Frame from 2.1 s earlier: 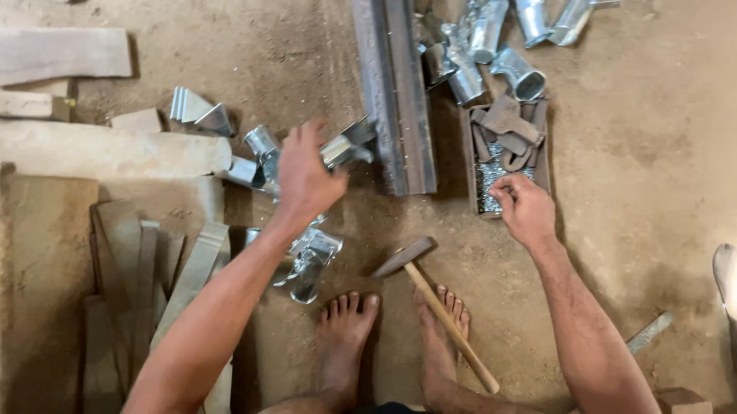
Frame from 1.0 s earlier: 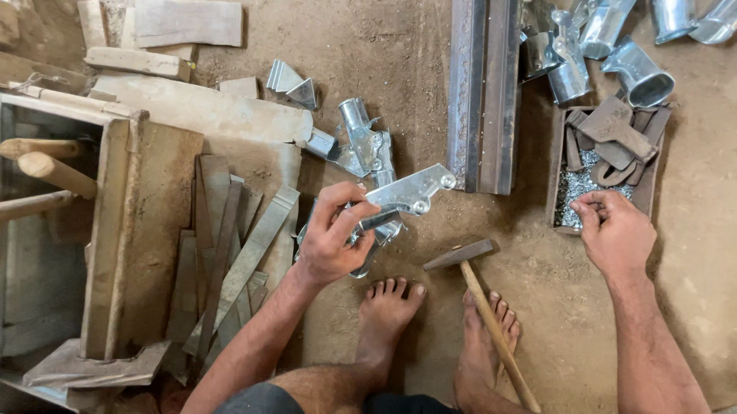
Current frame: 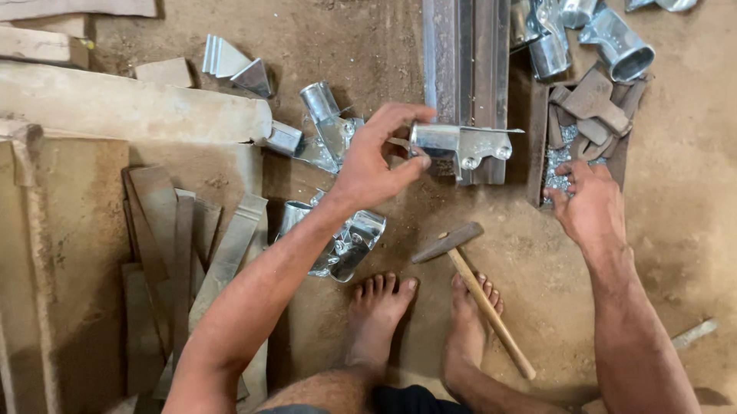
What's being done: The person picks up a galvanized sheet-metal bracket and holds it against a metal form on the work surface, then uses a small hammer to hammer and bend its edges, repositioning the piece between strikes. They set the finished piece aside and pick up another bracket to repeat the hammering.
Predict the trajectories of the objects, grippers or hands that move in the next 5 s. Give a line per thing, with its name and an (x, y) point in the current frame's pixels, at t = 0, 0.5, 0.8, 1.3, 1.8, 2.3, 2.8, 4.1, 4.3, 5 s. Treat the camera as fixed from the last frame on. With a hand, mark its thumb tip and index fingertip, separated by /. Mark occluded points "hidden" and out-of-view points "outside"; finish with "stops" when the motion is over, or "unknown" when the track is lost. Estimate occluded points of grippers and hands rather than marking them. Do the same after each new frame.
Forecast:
small wooden-handled hammer: (476, 287) (476, 287) (476, 287) (476, 287) (476, 287) (476, 287) (476, 287) (518, 216) (548, 265) (517, 221)
galvanized sheet-metal bracket: (461, 144) (449, 131) (444, 132) (467, 195) (362, 167) (439, 108) (450, 118) (459, 142) stops
left hand: (422, 163)/(427, 115) (422, 147)/(415, 131) (423, 139)/(419, 131) (446, 202)/(448, 189) (361, 185)/(356, 177) (409, 117)/(413, 101) (430, 120)/(436, 110) (436, 157)/(442, 144) stops
right hand: (546, 189)/(558, 169) (599, 145)/(596, 145) (585, 159)/(577, 150) (594, 183)/(600, 167) (609, 187)/(593, 187) (528, 221)/(531, 208) (465, 170)/(473, 148) (538, 274)/(553, 288) (541, 283)/(548, 283) (536, 280)/(544, 296)

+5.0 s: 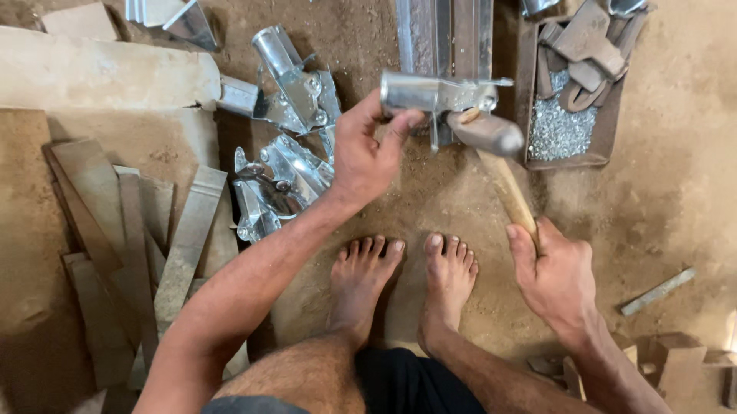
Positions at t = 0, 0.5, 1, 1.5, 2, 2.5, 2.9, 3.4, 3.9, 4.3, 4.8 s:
small wooden-handled hammer: (504, 182) (646, 271) (485, 260) (495, 266) (495, 266) (495, 266) (495, 266) (495, 266) (486, 254) (514, 257) (534, 178)
galvanized sheet-metal bracket: (439, 95) (438, 94) (431, 83) (427, 94) (424, 88) (420, 90) (409, 85) (421, 86) (428, 100) (429, 101) (436, 102)
left hand: (414, 112)/(416, 102) (416, 112)/(419, 95) (400, 88)/(407, 88) (403, 101)/(406, 91) (395, 95)/(399, 95) (388, 98)/(392, 94) (378, 95)/(382, 91) (386, 96)/(391, 96) (400, 109)/(403, 101) (400, 110)/(405, 96) (413, 112)/(414, 97)
right hand: (525, 244)/(532, 259) (560, 276)/(550, 261) (502, 275)/(496, 281) (523, 208)/(523, 200) (487, 130)/(492, 122) (508, 225)/(513, 213) (470, 126)/(470, 117) (481, 118)/(481, 113) (480, 259)/(501, 255) (515, 289)/(521, 286) (544, 236)/(552, 244)

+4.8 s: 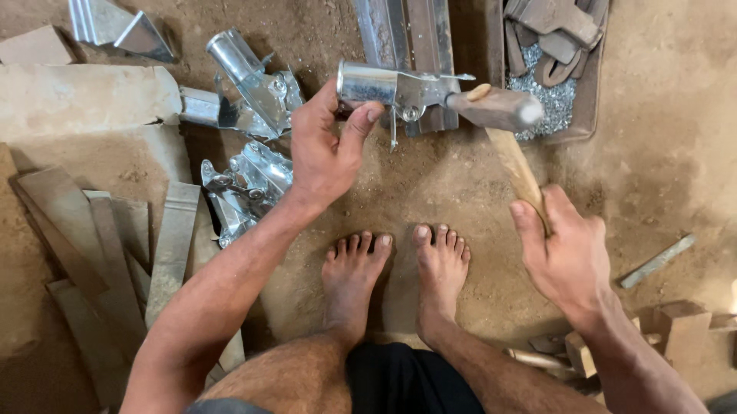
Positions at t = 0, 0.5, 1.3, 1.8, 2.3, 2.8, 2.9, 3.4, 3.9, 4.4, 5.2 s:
small wooden-handled hammer: (511, 159) (574, 214) (509, 196) (482, 254) (482, 254) (475, 247) (477, 244) (497, 169) (528, 195) (547, 193) (480, 264)
galvanized sheet-metal bracket: (400, 90) (398, 92) (398, 86) (405, 46) (338, 49) (363, 78) (363, 76) (365, 69) (368, 70) (370, 68) (372, 101)
left hand: (376, 102)/(376, 86) (376, 104)/(376, 88) (375, 99)/(372, 89) (400, 21)/(388, 34) (325, 15)/(320, 38) (359, 44)/(348, 67) (358, 41)/(344, 69) (365, 32)/(342, 64) (367, 35)/(342, 66) (371, 32)/(345, 64) (374, 72)/(365, 89)
right hand: (529, 217)/(538, 224) (535, 229)/(537, 231) (507, 229)/(525, 243) (521, 241)/(518, 236) (409, 110)/(412, 99) (471, 263)/(488, 248) (481, 271)/(492, 262) (500, 207)/(513, 203) (517, 229)/(534, 219) (477, 210)/(491, 193) (487, 197)/(488, 192)

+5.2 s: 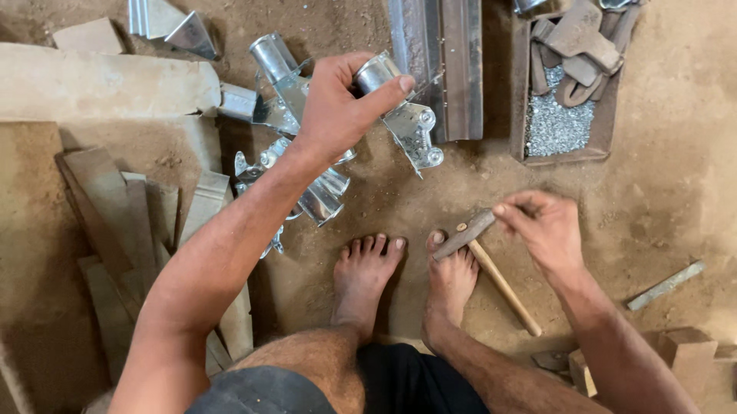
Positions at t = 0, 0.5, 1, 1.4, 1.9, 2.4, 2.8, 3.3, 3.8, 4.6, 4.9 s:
small wooden-handled hammer: (493, 271) (493, 271) (493, 271) (485, 260) (550, 208) (535, 179) (506, 176) (550, 212) (556, 225) (475, 250) (483, 249)
galvanized sheet-metal bracket: (401, 109) (391, 112) (397, 106) (417, 104) (421, 101) (417, 104) (420, 107) (421, 107) (420, 106) (390, 83) (389, 69)
left hand: (405, 83)/(395, 98) (396, 85)/(383, 102) (403, 76)/(389, 94) (428, 79)/(408, 96) (436, 80)/(404, 92) (429, 77)/(404, 97) (435, 79)/(403, 95) (435, 78)/(401, 95) (434, 78)/(400, 93) (389, 19)/(384, 43) outside
right hand: (500, 209)/(500, 205) (436, 122)/(440, 112) (461, 121)/(455, 103) (482, 278)/(501, 264) (548, 259)/(566, 268) (536, 230)/(546, 237) (521, 228)/(540, 232) (543, 240)/(553, 224) (513, 235)/(528, 238) (500, 259)/(508, 249) (490, 172)/(494, 155)

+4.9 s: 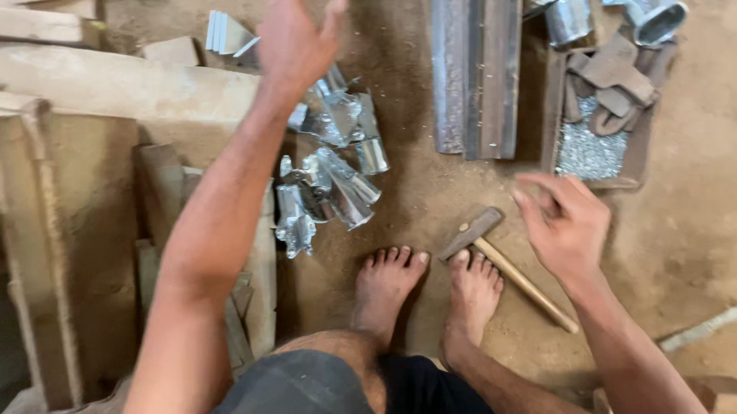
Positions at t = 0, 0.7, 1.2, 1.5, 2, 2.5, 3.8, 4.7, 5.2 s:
small wooden-handled hammer: (509, 270) (509, 270) (504, 266) (517, 276) (538, 193) (567, 233) (511, 285) (511, 285) (515, 275)
galvanized sheet-metal bracket: (430, 92) (430, 57) (459, 94) (463, 108) (466, 116) (463, 118) (459, 102) (456, 103) (462, 116)
left hand: (356, 3)/outside (405, 50)/(405, 43) (438, 97)/(446, 89) (439, 119)/(445, 112) (442, 134)/(449, 121) (440, 137)/(444, 124) (431, 107)/(435, 114) (434, 111)/(436, 108) (441, 127)/(444, 118)
right hand: (520, 194)/(524, 177) (477, 135)/(474, 121) (507, 273)/(524, 262) (530, 310)/(545, 296) (556, 253)/(570, 258) (559, 254)/(570, 254) (567, 282)/(560, 270) (510, 145)/(516, 133) (509, 282)/(526, 271)

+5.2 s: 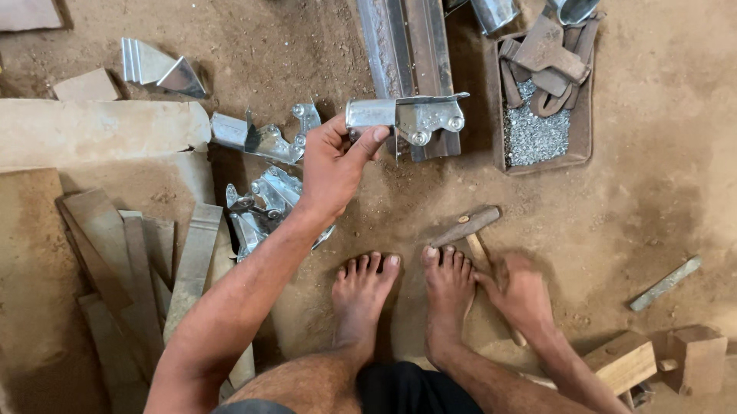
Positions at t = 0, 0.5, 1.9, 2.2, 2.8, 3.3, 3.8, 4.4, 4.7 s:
small wooden-handled hammer: (484, 262) (535, 245) (658, 312) (514, 219) (478, 190) (478, 190) (478, 190) (467, 226) (486, 235)
galvanized sheet-metal bracket: (403, 117) (403, 119) (405, 120) (393, 116) (394, 100) (395, 87) (373, 81) (367, 105) (371, 107)
left hand: (384, 131)/(387, 122) (385, 134)/(386, 120) (382, 134)/(382, 121) (372, 131)/(366, 134) unknown
right hand: (480, 269)/(495, 255) (535, 281)/(546, 267) (539, 276)/(534, 256) (506, 239)/(524, 247) (485, 206)/(490, 213) (481, 205)/(485, 200) (437, 168)/(437, 156) (463, 247)/(481, 232) (494, 264)/(508, 248)

